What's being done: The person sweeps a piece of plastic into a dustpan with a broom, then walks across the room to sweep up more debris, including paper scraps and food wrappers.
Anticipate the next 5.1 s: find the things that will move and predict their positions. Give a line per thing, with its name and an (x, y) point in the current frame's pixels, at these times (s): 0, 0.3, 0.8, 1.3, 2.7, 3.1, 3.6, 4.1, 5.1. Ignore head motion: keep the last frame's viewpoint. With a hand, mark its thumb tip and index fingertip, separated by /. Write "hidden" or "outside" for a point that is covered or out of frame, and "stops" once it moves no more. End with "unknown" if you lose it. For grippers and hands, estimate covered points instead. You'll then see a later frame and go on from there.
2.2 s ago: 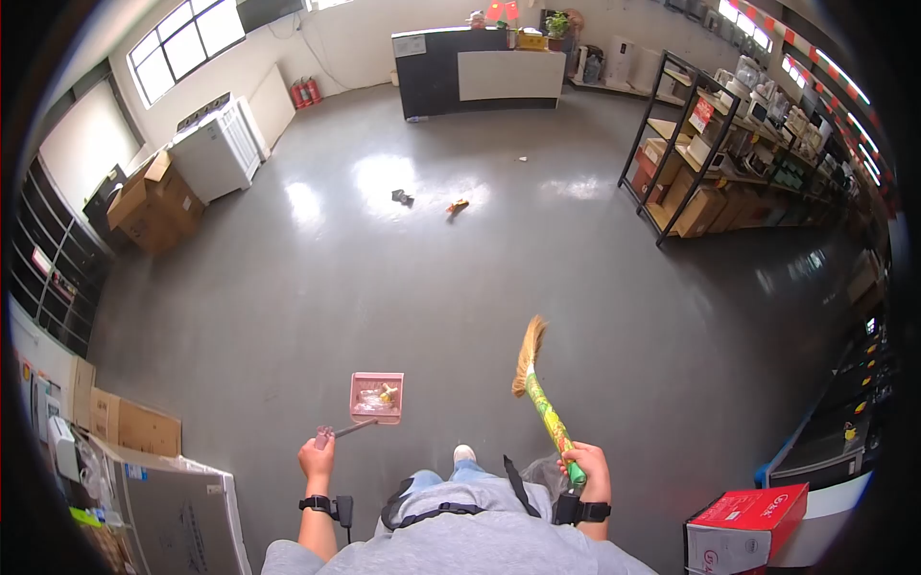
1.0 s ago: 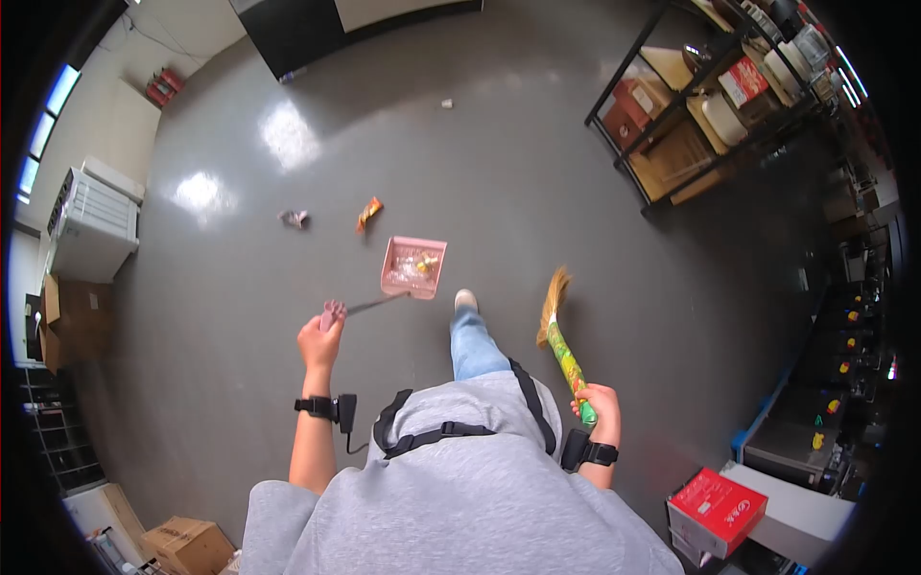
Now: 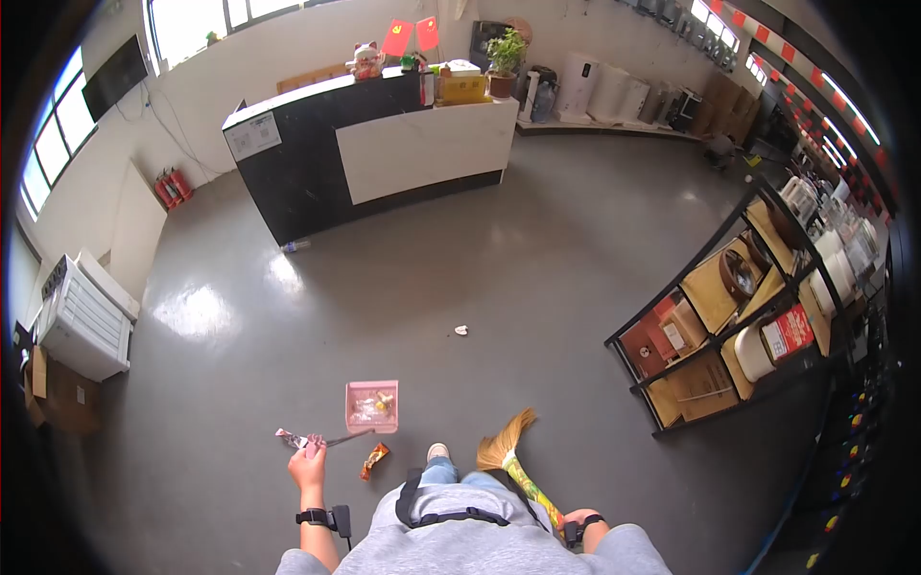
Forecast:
straw broom with yellow-green handle: (521, 477) (521, 445) (474, 315) (444, 300) (456, 265) (471, 281) (526, 282) (479, 319) (450, 314)
pink long-handled dustpan: (371, 407) (358, 354) (347, 344) (359, 349) (387, 214) (401, 212) (443, 215) (506, 216) (533, 247)
left hand: (322, 446)/(314, 450) (311, 410)/(305, 414) (309, 410)/(305, 415) (308, 396)/(303, 401) (322, 203)/(321, 204) (351, 192)/(344, 196) (390, 167)/(385, 168) (461, 171)/(454, 169) (517, 187)/(517, 178)
right hand: (556, 529)/(558, 532) (566, 500)/(569, 505) (521, 341)/(537, 356) (479, 320)/(491, 325) (454, 290)/(456, 305) (459, 302)/(447, 314) (512, 295)/(500, 305) (442, 325)/(418, 331) (410, 288)/(400, 284)

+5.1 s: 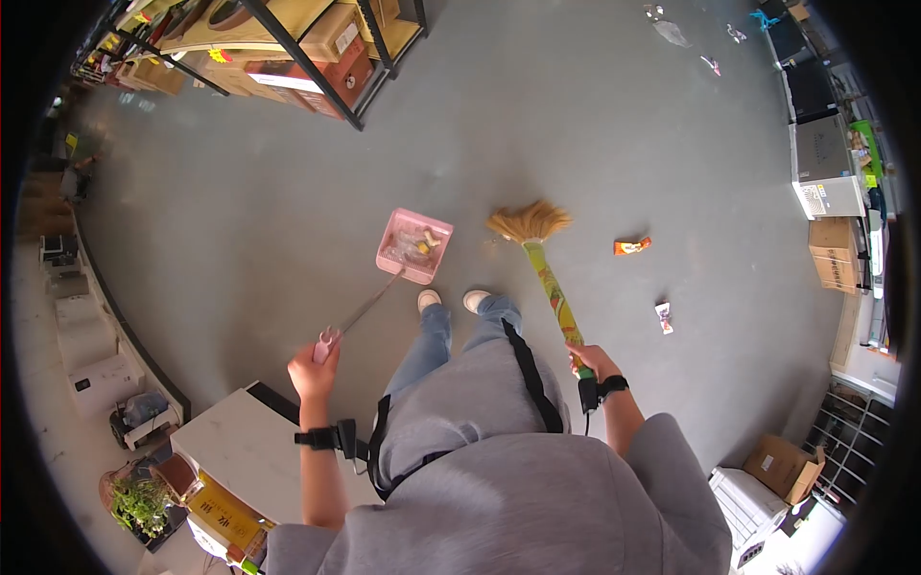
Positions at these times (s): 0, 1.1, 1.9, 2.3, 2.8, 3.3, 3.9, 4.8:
straw broom with yellow-green handle: (548, 282) (535, 293) (457, 289) (488, 287) (480, 298) (445, 305) (546, 322) (420, 279)
pink long-handled dustpan: (413, 246) (408, 224) (381, 227) (379, 227) (377, 227) (367, 228) (386, 228) (353, 248)
small white paper scrap: (425, 206) (425, 206) (421, 217) (419, 222) (420, 224) (417, 224) (415, 223) (389, 239)
left hand: (335, 345)/(320, 357) (363, 253)/(350, 250) (366, 255)/(354, 253) (366, 254)/(356, 251) (363, 254)/(356, 250) (363, 253)/(356, 250) (335, 278)/(322, 275) (323, 285)/(311, 285)
right hand: (566, 342)/(571, 355) (533, 358)/(551, 333) (511, 377)/(517, 344) (516, 363)/(522, 331) (527, 392)/(536, 357) (489, 371)/(490, 337) (556, 412)/(573, 385) (465, 338)/(466, 311)

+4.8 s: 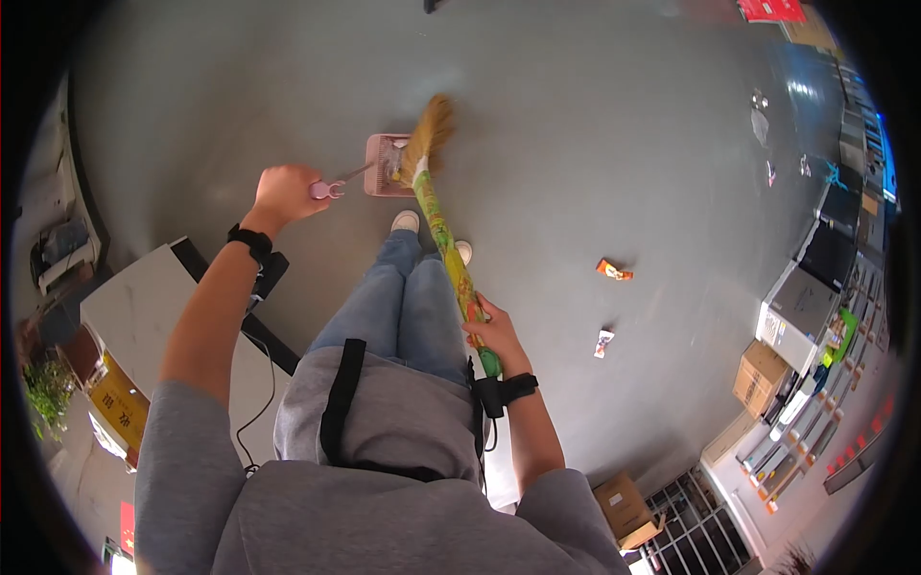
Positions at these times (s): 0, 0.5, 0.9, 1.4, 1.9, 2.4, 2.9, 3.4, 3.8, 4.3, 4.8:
straw broom with yellow-green handle: (442, 233) (506, 230) (464, 230) (383, 238) (480, 223) (456, 251) (383, 244) (347, 257) (402, 152) (423, 99) (332, 185)
pink long-handled dustpan: (387, 165) (349, 168) (324, 186) (297, 203) (285, 249) (276, 271) (270, 273) (265, 283) (266, 281) (258, 276) (259, 274)
small white paper scrap: (400, 144) (347, 145) (322, 164) (298, 196) (278, 228) (273, 250) (269, 251) (265, 257) (266, 257) (265, 251) (265, 249)
left hand: (327, 197)/(309, 190) (269, 247)/(252, 245) (265, 249)/(251, 248) (261, 249)/(247, 248) (251, 332)/(241, 335) (262, 344)/(253, 350) stops
right hand: (467, 326)/(474, 292) (534, 337)/(546, 298) (491, 317)/(499, 281) (449, 313)/(445, 274) (535, 312)/(536, 269) (502, 322)/(500, 292) (450, 303)/(442, 269) (447, 315)/(432, 275) (481, 226)/(473, 181) (481, 141)/(477, 129) (402, 222)/(381, 192)

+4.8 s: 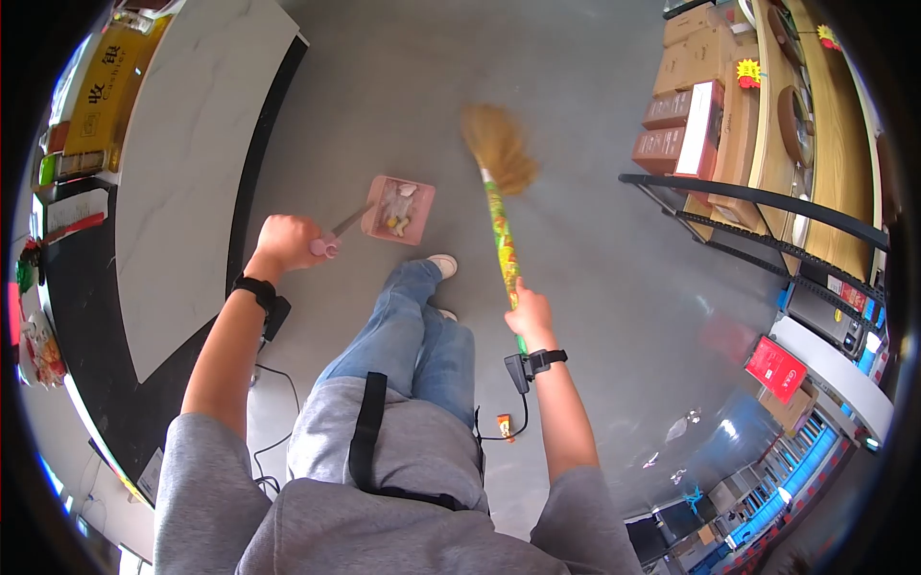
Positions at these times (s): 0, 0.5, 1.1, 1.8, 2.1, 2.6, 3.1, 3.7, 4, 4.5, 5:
straw broom with yellow-green handle: (502, 230) (502, 227) (473, 261) (305, 166) (383, 184) (516, 273) (577, 312) (481, 288) (499, 283) (474, 284) (499, 413)
pink long-handled dustpan: (397, 210) (394, 214) (353, 216) (331, 254) (336, 250) (375, 222) (456, 216) (442, 220) (446, 217) (448, 230) (455, 292)
small white paper scrap: (407, 190) (404, 193) (349, 193) (318, 239) (319, 238) (367, 199) (461, 193) (455, 193) (452, 193) hidden hidden
left hand: (320, 255)/(307, 247) (315, 262)/(299, 254) (285, 313)/(266, 316) (293, 399)/(283, 415) (288, 395)/(277, 412) (276, 340)/(257, 349) (335, 253)/(312, 250) (376, 245)/(353, 239) (379, 252)/(355, 244) (376, 248)/(352, 241) (372, 250)/(355, 227)
right hand: (514, 313)/(520, 277) (549, 311)/(544, 289) (553, 401)/(550, 359) (322, 199)/(324, 182) (427, 248)/(424, 230) (523, 363)/(523, 358) (549, 407)/(554, 397) (499, 378)/(499, 365) (509, 403)/(514, 388) (460, 376)/(466, 366) (421, 457)/(428, 453)

